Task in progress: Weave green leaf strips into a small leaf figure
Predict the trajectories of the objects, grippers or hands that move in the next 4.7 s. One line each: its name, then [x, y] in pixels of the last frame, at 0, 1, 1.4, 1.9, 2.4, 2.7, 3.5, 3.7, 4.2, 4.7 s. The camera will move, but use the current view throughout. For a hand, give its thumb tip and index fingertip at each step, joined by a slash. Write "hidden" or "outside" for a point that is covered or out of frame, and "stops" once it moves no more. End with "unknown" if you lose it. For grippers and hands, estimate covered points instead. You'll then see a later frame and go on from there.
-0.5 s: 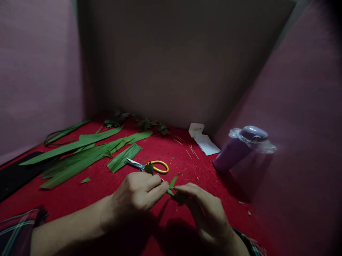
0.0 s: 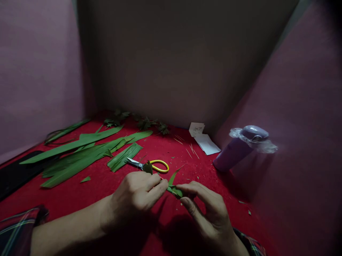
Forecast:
left hand: [163, 189]/[169, 187] [168, 196]/[170, 195] [168, 195]/[172, 197] [165, 195]/[175, 191] [170, 188]/[172, 191] [171, 188]/[172, 191] [173, 187]/[172, 189] [174, 187]/[171, 188] [173, 189]/[171, 192] [174, 188]/[172, 192]
right hand: [183, 199]/[176, 191] [178, 202]/[172, 197] [179, 202]/[174, 199] [178, 204]/[175, 199] [181, 195]/[177, 192] [184, 195]/[181, 201] [184, 192]/[187, 202] [183, 191]/[187, 201] [180, 191]/[179, 195] [180, 190]/[181, 201]

